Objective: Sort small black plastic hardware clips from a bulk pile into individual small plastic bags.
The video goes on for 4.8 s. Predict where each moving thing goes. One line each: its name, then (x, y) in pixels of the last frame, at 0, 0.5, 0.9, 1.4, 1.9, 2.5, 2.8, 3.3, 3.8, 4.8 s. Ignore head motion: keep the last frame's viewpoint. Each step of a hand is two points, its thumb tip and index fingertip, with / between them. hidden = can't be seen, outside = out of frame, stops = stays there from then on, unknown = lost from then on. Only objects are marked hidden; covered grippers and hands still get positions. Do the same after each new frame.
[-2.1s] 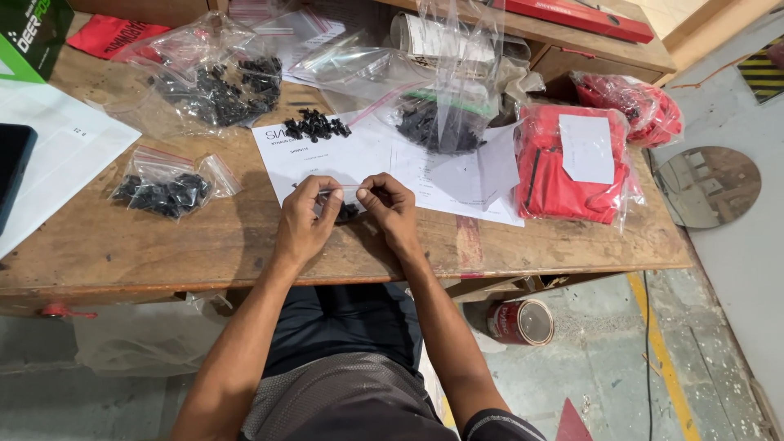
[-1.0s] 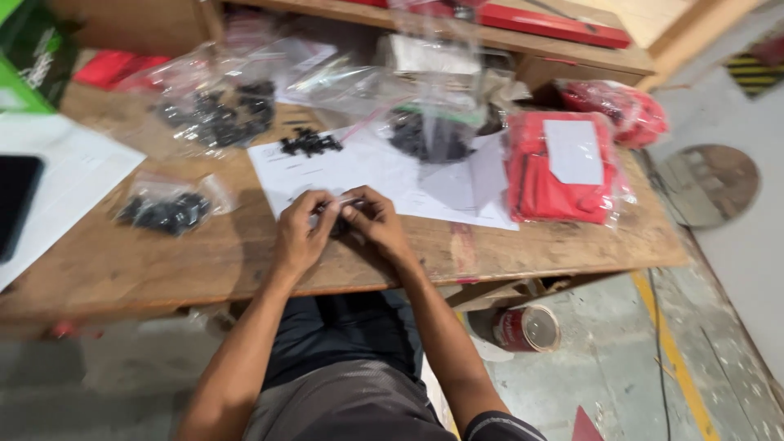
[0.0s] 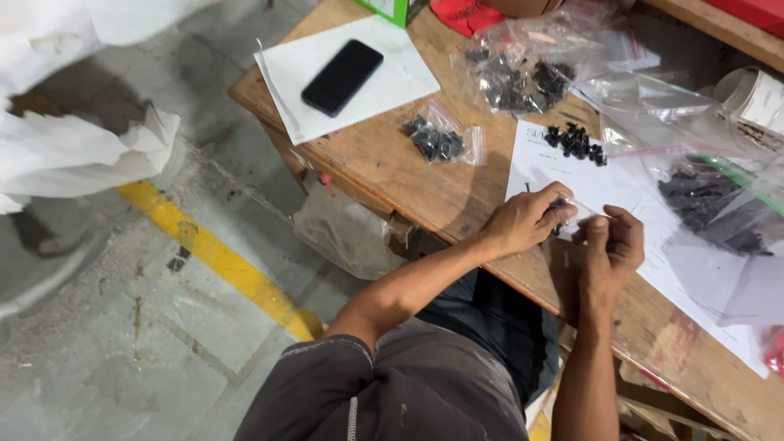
small zip bag of black clips: (568, 220) (457, 139) (462, 143) (466, 140) (458, 144) (451, 144) stops
handful of black plastic clips: hidden hidden hidden hidden hidden hidden hidden (561, 187) (515, 207) (515, 215)
left hand: (574, 211)/(568, 197) (473, 140)/(463, 131) (466, 132)/(445, 104) (473, 140)/(468, 116) (478, 148)/(483, 141) (542, 166)/(543, 155) (531, 148)/(533, 146) (511, 172)/(540, 174) (502, 181)/(541, 179) (507, 189)/(539, 189)
right hand: (599, 219)/(605, 210) (597, 211)/(600, 203) (596, 212)/(599, 203) (586, 166)/(605, 145) (580, 163)/(579, 149) (588, 169)/(589, 172) (579, 156)/(582, 147) (565, 195)/(568, 182) (616, 190)/(615, 180) (583, 169)/(582, 158)

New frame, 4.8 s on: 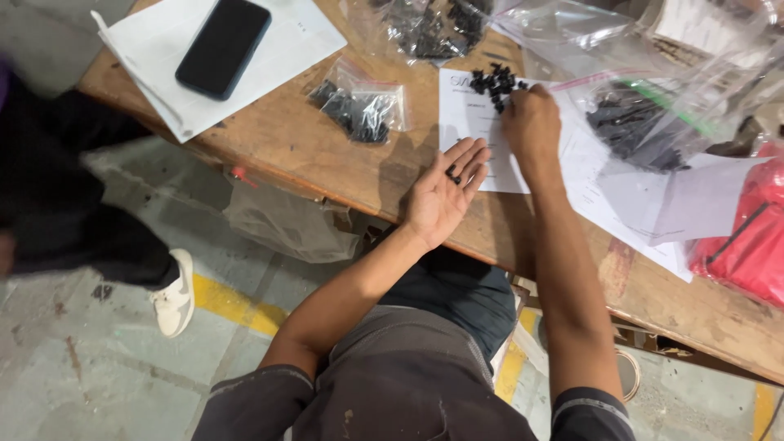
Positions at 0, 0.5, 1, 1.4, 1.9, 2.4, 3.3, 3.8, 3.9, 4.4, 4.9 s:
left hand: (439, 150)/(472, 141) (427, 144)/(463, 135) (420, 138)/(464, 130) (422, 139)/(467, 135) (416, 141)/(467, 133) (417, 142)/(467, 135) (416, 142)/(470, 133) (416, 143)/(470, 135) (418, 143)/(470, 136) (437, 149)/(471, 140) (435, 148)/(470, 141)
right hand: (513, 104)/(510, 91) (500, 107)/(504, 107) (504, 118)/(503, 120) (473, 150)/(473, 139) (544, 109)/(545, 98) (519, 106)/(518, 84) (497, 145)/(497, 129) (523, 127)/(520, 129) (533, 123)/(529, 125) (528, 110)/(531, 88) (527, 111)/(532, 106)

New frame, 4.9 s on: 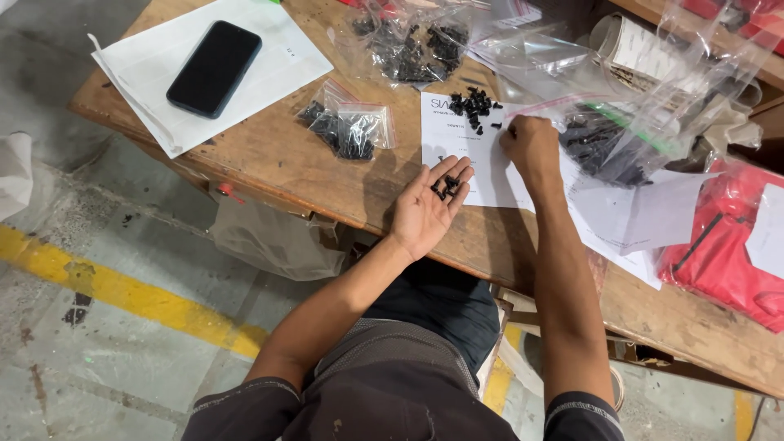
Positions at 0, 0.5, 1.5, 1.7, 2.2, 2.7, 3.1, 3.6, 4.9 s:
right hand: (509, 133)/(513, 129) (452, 174)/(450, 161) (502, 109)/(500, 100) (502, 122)/(502, 108) (511, 129)/(513, 117) (489, 109)/(494, 105) (507, 127)/(509, 118) (504, 132)/(502, 118) (472, 160)/(470, 148)

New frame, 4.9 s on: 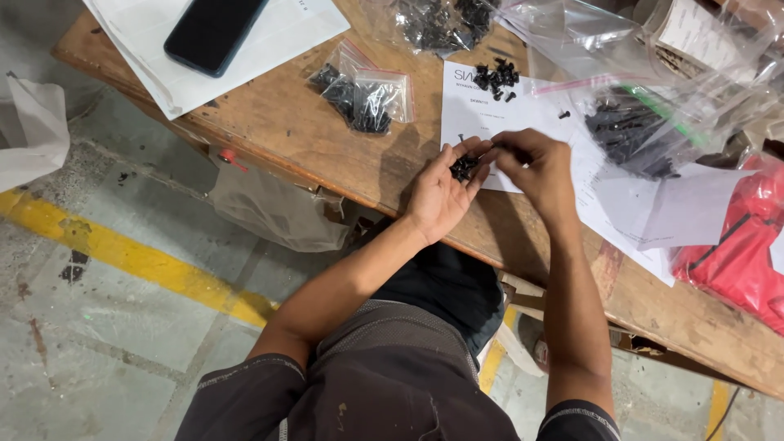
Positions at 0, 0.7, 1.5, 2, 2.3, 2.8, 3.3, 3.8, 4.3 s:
right hand: (498, 152)/(498, 138) (512, 109)/(519, 99) (513, 104)/(516, 94) (514, 143)/(520, 130) (491, 160)/(495, 135) (528, 102)/(527, 80) (517, 93)/(521, 78) (517, 132)/(517, 123) (494, 170)/(491, 156)

